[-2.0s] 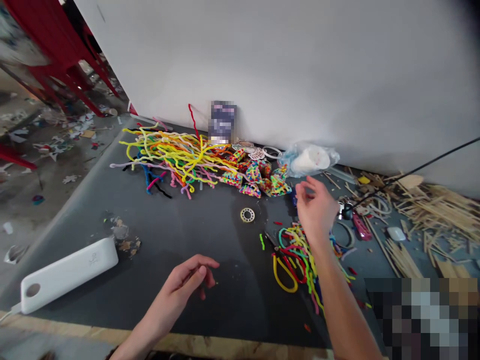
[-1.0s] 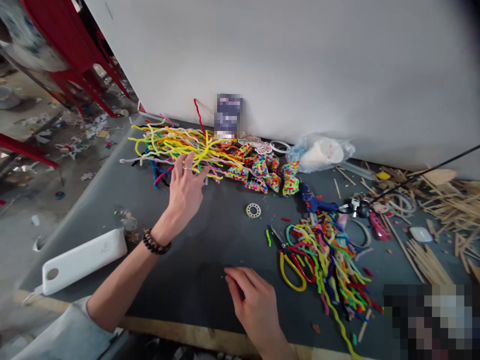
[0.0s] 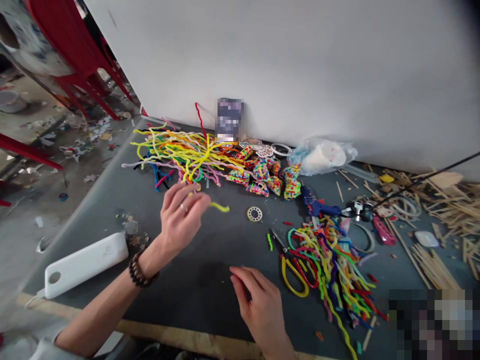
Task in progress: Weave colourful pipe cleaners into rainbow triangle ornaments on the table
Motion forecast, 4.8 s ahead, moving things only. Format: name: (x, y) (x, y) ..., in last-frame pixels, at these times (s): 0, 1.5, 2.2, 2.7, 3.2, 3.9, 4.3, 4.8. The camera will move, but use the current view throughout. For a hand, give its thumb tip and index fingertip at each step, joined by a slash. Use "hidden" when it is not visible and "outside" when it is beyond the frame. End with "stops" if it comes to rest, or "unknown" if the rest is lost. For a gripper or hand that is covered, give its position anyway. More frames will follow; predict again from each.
yellow pipe cleaner: (193, 192) (190, 280) (224, 286) (230, 283) (168, 310) (228, 287) (223, 281) (226, 283)
left hand: (200, 201)/(212, 202) (220, 293)/(227, 305) (223, 276)/(219, 293) (227, 276)/(223, 289) (215, 277)/(222, 284) (214, 276)/(220, 292) (220, 278)/(223, 276) (212, 277)/(222, 286)
right hand: (237, 277)/(229, 270) (246, 282)/(241, 287) (251, 271)/(248, 271) (237, 284)/(237, 284) (237, 284)/(230, 284) (238, 289)/(230, 291) (248, 282)/(246, 283) (241, 291)/(230, 281)

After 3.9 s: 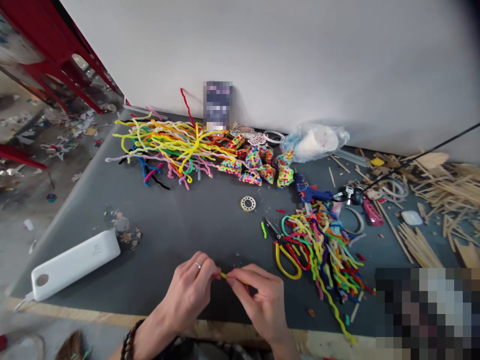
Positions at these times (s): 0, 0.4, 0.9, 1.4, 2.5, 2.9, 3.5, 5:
yellow pipe cleaner: (223, 276) (218, 271) (221, 273) (228, 276) (224, 283) (230, 282) (224, 271) (257, 267)
left hand: (209, 266)/(215, 282) (215, 268)/(217, 267) (207, 268)/(217, 276) (211, 279)/(218, 290) (211, 266)/(219, 277) (210, 278)/(220, 282) (205, 266)/(218, 269) (201, 272)/(207, 286)
right hand: (232, 278)/(225, 281) (242, 271)/(241, 272) (236, 280)/(224, 271) (241, 275)/(228, 266) (238, 287)/(229, 280) (240, 283)/(234, 277) (232, 272)/(227, 263) (227, 279)/(216, 268)

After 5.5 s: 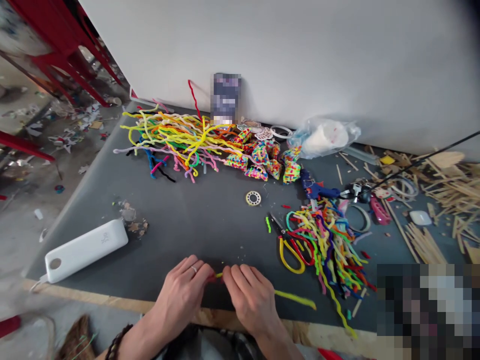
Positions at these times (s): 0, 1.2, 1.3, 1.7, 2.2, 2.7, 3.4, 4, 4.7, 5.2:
yellow pipe cleaner: (276, 292) (280, 270) (275, 277) (272, 276) (240, 261) (244, 266) (203, 248) (219, 236) (212, 236) (208, 251)
left hand: (205, 273)/(212, 283) (208, 259)/(213, 270) (207, 258)/(213, 270) (196, 264)/(209, 272) (189, 254)/(198, 244) (226, 263)/(235, 254) (194, 256)/(194, 241) (207, 262)/(217, 242) (214, 263)/(222, 244) (221, 264)/(226, 244)
right hand: (234, 273)/(225, 268) (233, 262)/(223, 250) (231, 262)/(222, 261) (233, 258)/(226, 270) (279, 262)/(275, 254) (314, 255)/(265, 234) (244, 256)/(238, 240) (221, 236)/(217, 213) (216, 198)/(208, 185) (199, 152)/(191, 152)

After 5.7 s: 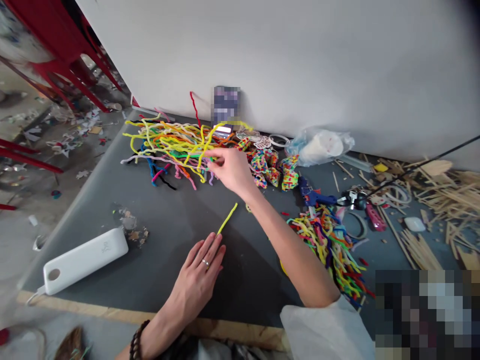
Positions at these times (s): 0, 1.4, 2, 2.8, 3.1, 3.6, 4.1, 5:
green pipe cleaner: (197, 157) (224, 266) (178, 252) (204, 255) (205, 261) (224, 266) (226, 273) (216, 264)
wavy yellow pipe cleaner: (217, 126) (224, 169) (214, 197) stops
left hand: (219, 263)/(227, 247) (219, 256)/(234, 239) (187, 255)/(198, 254) (194, 259)/(200, 260) (196, 261)/(203, 264) (209, 266)/(227, 261) (209, 276)/(226, 279) (211, 267)/(221, 258)
right hand: (214, 158)/(204, 152) (252, 301)/(247, 324) (252, 267)/(240, 263) (247, 257)/(248, 253) (250, 249)/(249, 247) (236, 270)/(226, 273) (235, 268)/(231, 272) (245, 255)/(245, 263)

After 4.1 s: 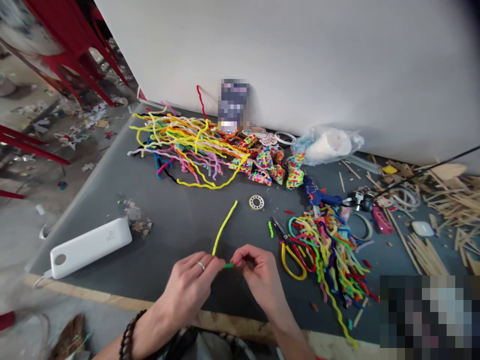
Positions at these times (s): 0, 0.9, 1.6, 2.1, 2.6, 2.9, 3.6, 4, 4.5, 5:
green pipe cleaner: (227, 266) (218, 256) (191, 272) (182, 260) (194, 281) (216, 301) (196, 266) (199, 273) (203, 268) (214, 272)
left hand: (210, 267)/(227, 271) (213, 259)/(223, 250) (214, 265)/(225, 275) (201, 252)/(211, 257) (220, 281)/(228, 290) (236, 316)/(251, 321) (225, 259)/(225, 272) (230, 263)/(229, 269) (229, 263)/(222, 278) (223, 263)/(223, 276)
right hand: (236, 261)/(232, 265) (247, 248)/(247, 256) (241, 253)/(252, 257) (233, 220)/(228, 223) (219, 177)/(217, 179) (168, 233)/(169, 228) (243, 255)/(242, 252) (242, 251)/(240, 249) (246, 259)/(251, 268) (255, 251)/(259, 265)

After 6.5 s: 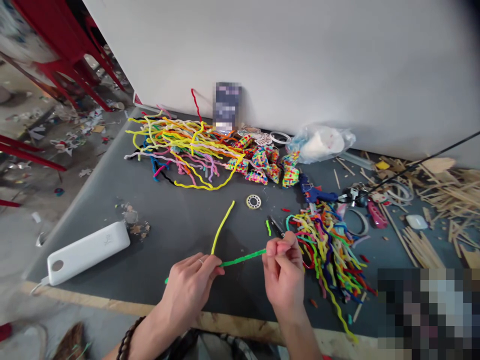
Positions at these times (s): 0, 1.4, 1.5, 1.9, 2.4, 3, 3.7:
green pipe cleaner: (227, 264) (235, 264) (235, 252) (248, 255) (246, 263) (251, 263) (262, 280)
left hand: (217, 262)/(218, 272) (203, 264)/(212, 277) (197, 252)/(206, 260) (204, 251)/(212, 255) (189, 258)/(203, 266) (199, 272)/(208, 286) (202, 306)/(206, 318)
right hand: (273, 242)/(284, 253) (282, 237)/(290, 248) (278, 242)/(284, 253) (297, 250)/(306, 264) (294, 256)/(303, 272) (291, 245)/(301, 254) (314, 239)/(325, 255)

